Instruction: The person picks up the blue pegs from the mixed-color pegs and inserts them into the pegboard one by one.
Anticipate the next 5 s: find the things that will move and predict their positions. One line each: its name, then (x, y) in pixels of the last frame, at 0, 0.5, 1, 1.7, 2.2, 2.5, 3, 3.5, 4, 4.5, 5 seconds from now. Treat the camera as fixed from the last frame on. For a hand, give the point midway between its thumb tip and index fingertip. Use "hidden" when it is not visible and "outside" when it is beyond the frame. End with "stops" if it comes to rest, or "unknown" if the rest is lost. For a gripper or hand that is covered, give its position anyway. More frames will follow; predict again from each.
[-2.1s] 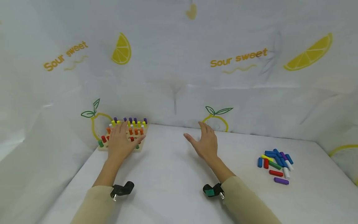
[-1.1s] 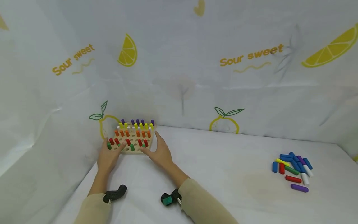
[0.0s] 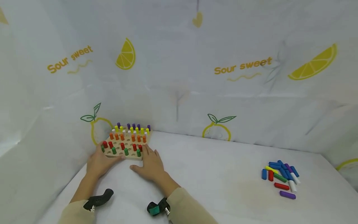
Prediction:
wooden pegboard with colored pegs: (126, 142) (132, 144) (141, 145) (153, 146) (165, 148) (173, 150) (187, 152) (200, 154) (214, 155) (222, 155) (222, 155)
left hand: (116, 151) (120, 152) (127, 153) (139, 154) (151, 157) (161, 159) (175, 161) (189, 162) (202, 163) (208, 164) (207, 164)
right hand: (140, 156) (146, 157) (154, 155) (167, 156) (180, 158) (189, 160) (206, 162) (219, 165) (233, 167) (242, 168) (245, 164)

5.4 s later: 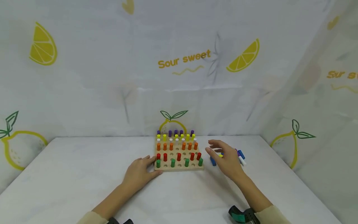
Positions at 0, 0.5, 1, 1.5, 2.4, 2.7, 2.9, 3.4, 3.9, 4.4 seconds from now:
blue peg: (241, 154) (241, 154) (241, 154) (241, 154) (241, 154) (241, 152) (243, 152) (244, 152) (245, 151) (241, 146)
right hand: (212, 146) (231, 136) (245, 135) (248, 142) (249, 151) (248, 152) (248, 154) (248, 154) (250, 152) (245, 147)

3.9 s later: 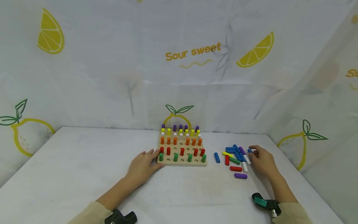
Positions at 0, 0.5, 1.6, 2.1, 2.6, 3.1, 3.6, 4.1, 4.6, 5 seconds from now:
blue peg: (250, 151) (247, 145) (206, 140) (204, 143) (202, 146) stops
right hand: (255, 152) (250, 146) (211, 138) (208, 141) (207, 143) (206, 145) (206, 146) (205, 146) (210, 143) (229, 134)

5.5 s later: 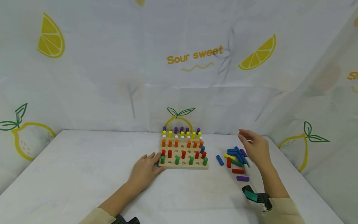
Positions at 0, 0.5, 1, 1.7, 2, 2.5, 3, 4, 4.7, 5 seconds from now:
right hand: (245, 133) (249, 137) (242, 143) (236, 150) (235, 152) (234, 153) (235, 154) (235, 155) (233, 155) (232, 150)

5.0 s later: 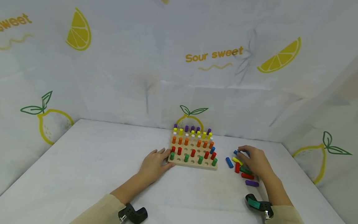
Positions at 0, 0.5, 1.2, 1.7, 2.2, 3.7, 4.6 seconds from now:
blue peg: (243, 152) (240, 146) (229, 140) (219, 131) (210, 134) (207, 147) (206, 150)
right hand: (242, 154) (242, 146) (234, 135) (224, 126) (216, 130) (212, 145) (210, 147)

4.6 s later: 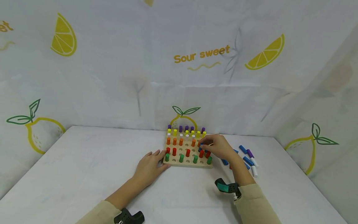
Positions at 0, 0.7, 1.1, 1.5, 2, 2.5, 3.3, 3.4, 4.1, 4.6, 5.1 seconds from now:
right hand: (204, 146) (204, 146) (205, 146) (204, 147) (204, 148) (209, 144) (228, 139) (229, 140) (235, 149) stops

